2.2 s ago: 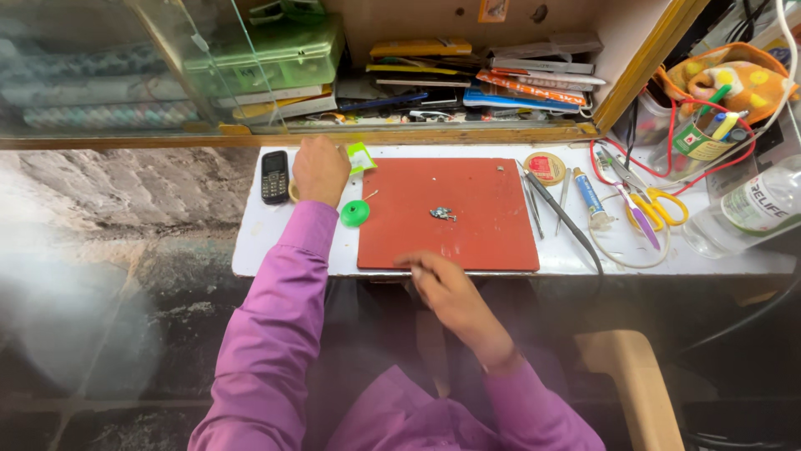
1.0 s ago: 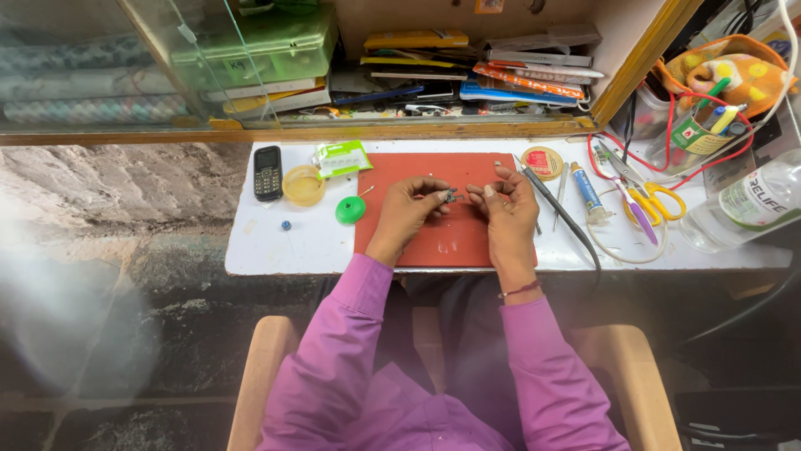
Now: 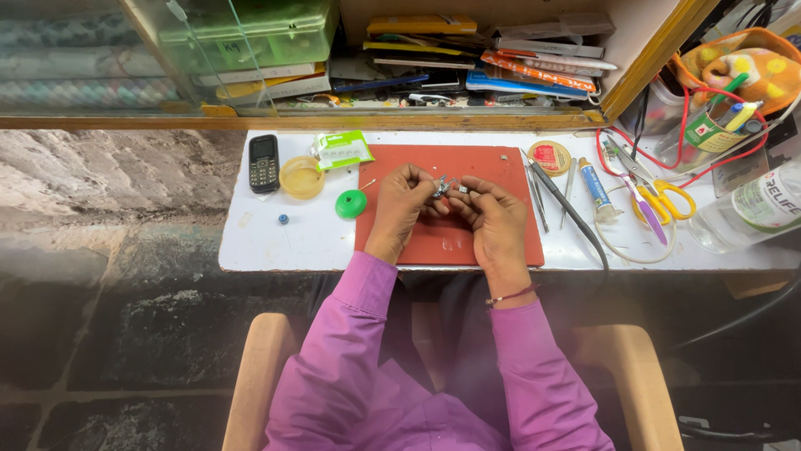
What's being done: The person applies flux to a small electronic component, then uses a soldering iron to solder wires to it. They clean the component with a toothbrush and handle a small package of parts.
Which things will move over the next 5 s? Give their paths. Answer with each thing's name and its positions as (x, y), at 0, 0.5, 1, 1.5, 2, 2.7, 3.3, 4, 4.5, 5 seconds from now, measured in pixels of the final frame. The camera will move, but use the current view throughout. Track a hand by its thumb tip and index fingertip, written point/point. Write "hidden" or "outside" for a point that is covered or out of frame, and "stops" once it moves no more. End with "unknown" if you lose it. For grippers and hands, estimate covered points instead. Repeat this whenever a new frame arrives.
small electronic component with wires: (441, 188) (441, 187) (442, 188) (442, 186) (442, 185) (446, 181) (452, 188) stops
left hand: (435, 180)/(431, 181) (435, 179)/(429, 181) (436, 181)/(430, 181) (434, 178)/(431, 180) (434, 178)/(431, 178) (437, 178)/(434, 177) (446, 185)/(441, 186) (449, 189)/(445, 188) (455, 199)/(458, 173) (456, 196)/(450, 179)
right hand: (476, 194)/(466, 180) (469, 194)/(468, 175) (468, 192)/(469, 180) (471, 190)/(471, 183) (470, 190)/(470, 182) (470, 187)/(471, 178) (470, 184)/(480, 169) (471, 182)/(485, 165) (468, 183)/(485, 163) (463, 182)/(477, 165)

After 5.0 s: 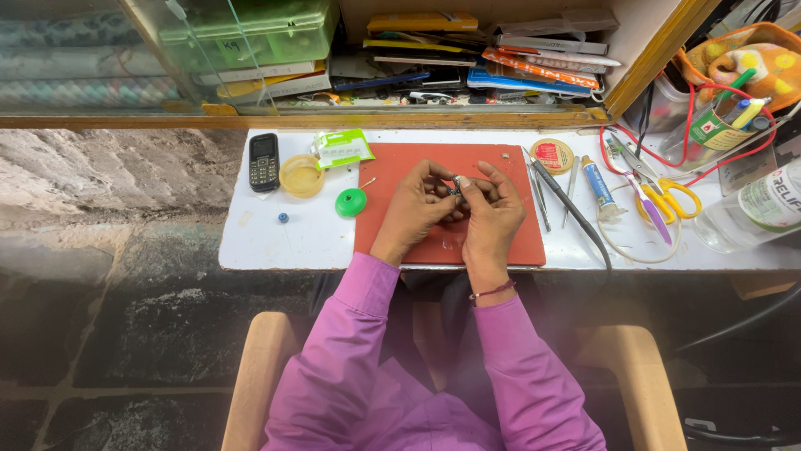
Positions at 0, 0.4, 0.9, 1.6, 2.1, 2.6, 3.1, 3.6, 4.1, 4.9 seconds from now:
right hand: (465, 181)/(479, 163) (464, 182)/(479, 164) (465, 183)/(461, 182) (468, 186)/(466, 183) stops

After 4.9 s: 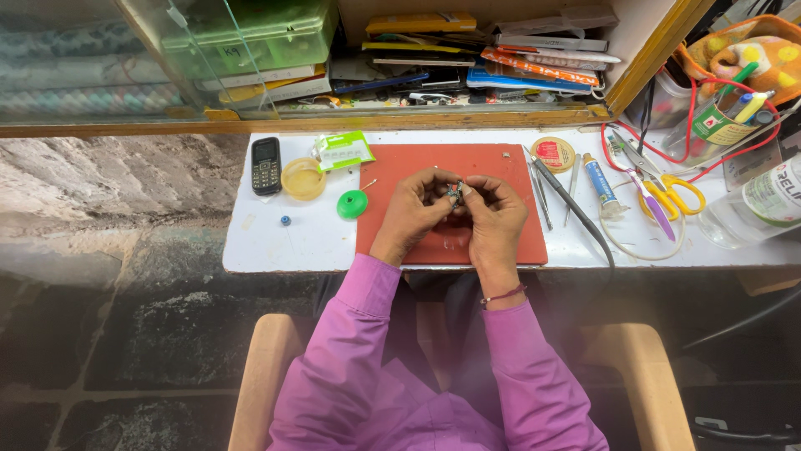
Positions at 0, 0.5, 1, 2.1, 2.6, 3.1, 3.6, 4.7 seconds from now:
left hand: (452, 199)/(458, 182) (453, 198)/(459, 181) (454, 198)/(458, 175) (447, 172)/(442, 185) (448, 175)/(443, 186) (451, 177)/(445, 186) (453, 177)/(448, 186) (443, 171)/(449, 184)

